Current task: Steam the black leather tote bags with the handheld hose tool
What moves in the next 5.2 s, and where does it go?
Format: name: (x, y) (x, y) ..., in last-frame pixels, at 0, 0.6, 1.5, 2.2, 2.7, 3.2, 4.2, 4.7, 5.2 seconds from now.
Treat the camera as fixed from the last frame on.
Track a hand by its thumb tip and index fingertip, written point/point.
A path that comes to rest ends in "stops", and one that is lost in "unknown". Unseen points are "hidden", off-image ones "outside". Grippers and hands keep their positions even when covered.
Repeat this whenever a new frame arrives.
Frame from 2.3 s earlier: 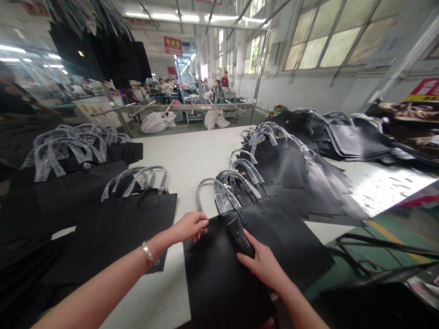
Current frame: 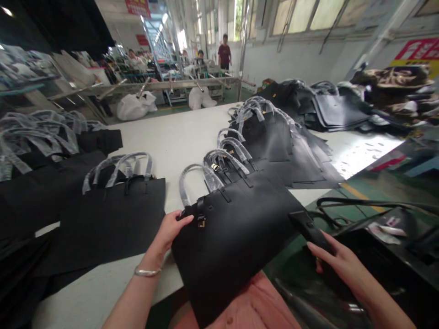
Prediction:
black handheld hose tool: (314, 238) (291, 243) (230, 187) (244, 187) (255, 194) (261, 204) (233, 211) (221, 216) (214, 205)
black leather tote bag panel: hidden (219, 257) (202, 250) (196, 252) outside (194, 264) (197, 264) (201, 264) (202, 264)
right hand: (308, 240)/(309, 229) (285, 245)/(282, 230) (219, 186)/(221, 183) (234, 183)/(236, 179) (248, 193)/(250, 182) (255, 208)/(256, 194) (226, 213)/(227, 200) (211, 219)/(210, 211) (207, 208)/(209, 194)

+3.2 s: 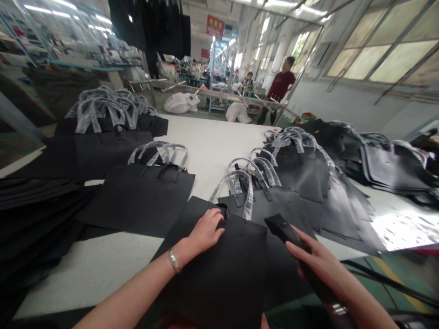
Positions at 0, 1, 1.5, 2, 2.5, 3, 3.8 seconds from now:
black handheld hose tool: (292, 240) (258, 234) (245, 234) (240, 220) (229, 241) (206, 217) (224, 235)
left hand: (223, 230)/(225, 223) (229, 245)/(228, 226) (228, 248)/(225, 236) (229, 252)/(229, 243) (224, 261)/(227, 262) (223, 262)/(225, 264) (224, 265)/(225, 268)
right hand: (287, 242)/(286, 226) (252, 234)/(253, 220) (236, 233)/(233, 224) (235, 220)/(236, 207) (223, 245)/(220, 229) (197, 216)/(198, 204) (217, 239)/(216, 224)

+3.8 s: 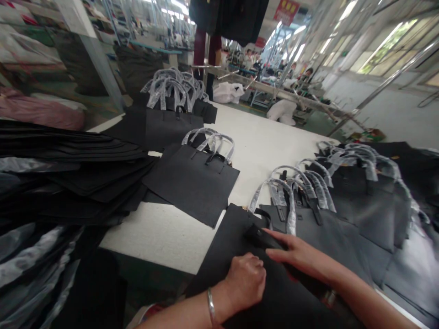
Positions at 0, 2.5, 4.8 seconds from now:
black handheld hose tool: (273, 248) (307, 252) hidden
black leather tote bag panel: (247, 279) (244, 254) (199, 184)
left hand: (262, 276)/(262, 279) (272, 223)/(270, 211) (268, 235)/(273, 221)
right hand: (268, 250)/(261, 231) (309, 265)/(299, 238) unknown

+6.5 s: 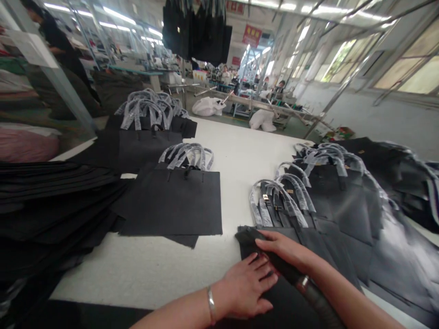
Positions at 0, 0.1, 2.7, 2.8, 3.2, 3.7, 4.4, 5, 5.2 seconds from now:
black handheld hose tool: (264, 245) (256, 239) hidden hidden hidden (257, 225) (264, 249) (240, 248) (234, 244)
right hand: (253, 241)/(249, 240) (249, 233)/(246, 231) unknown

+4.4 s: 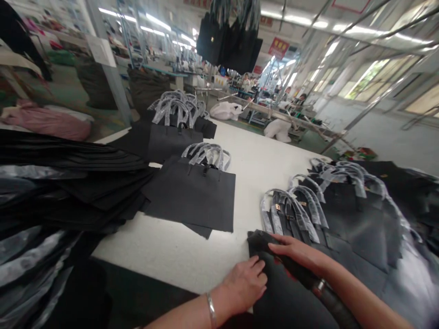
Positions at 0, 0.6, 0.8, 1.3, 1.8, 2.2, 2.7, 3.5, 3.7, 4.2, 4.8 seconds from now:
black handheld hose tool: (276, 249) (253, 244) (247, 240) (344, 275) (380, 309) (364, 278) (344, 268) (332, 282) (322, 264) (312, 280) (302, 282)
left hand: (266, 288)/(262, 279) (243, 259)/(244, 251) (224, 240)/(227, 225) (270, 274)/(275, 254) (264, 289)/(276, 275) (274, 294)/(292, 278) (278, 304)/(291, 281) (272, 223)/(280, 221) (272, 223)/(279, 221) (277, 215)/(275, 220) (274, 250)/(272, 255)
right hand: (265, 242)/(260, 239) (252, 245)/(247, 232) (244, 242)/(239, 229) (339, 266)/(332, 253) (372, 288)/(363, 279) (358, 262)/(352, 256) (338, 258)/(339, 248) (325, 270)/(315, 263) (317, 257)/(309, 248) (311, 286)/(312, 268) (313, 301)/(303, 275)

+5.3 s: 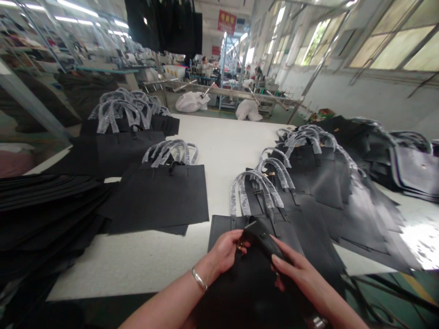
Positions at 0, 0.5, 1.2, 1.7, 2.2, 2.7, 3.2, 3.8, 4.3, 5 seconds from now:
black handheld hose tool: (269, 246) (275, 259) (317, 251) (313, 270) (324, 278) (274, 262) (272, 248) (269, 257) (349, 276) (331, 274)
black leather tote bag panel: (252, 279) (250, 275) (248, 265) (245, 268) (252, 275) (261, 283) (261, 283) (259, 284) (240, 244) (194, 240)
left hand: (247, 237)/(249, 236) (258, 248)/(253, 236) (238, 222)/(234, 212) (215, 215)/(219, 212) (228, 218)/(222, 213) (244, 223)/(231, 220) (243, 224)/(231, 224) (243, 225)/(230, 225) (207, 205)/(196, 206) (185, 171)/(176, 164)
right hand: (272, 253)/(267, 235) (283, 267)/(275, 248) (314, 248)/(313, 231) (316, 283)/(313, 260) (330, 290)/(327, 269) (281, 279)/(271, 250) (277, 256)/(268, 237) (272, 259)/(260, 239) (349, 272)/(339, 257) (336, 278)/(328, 262)

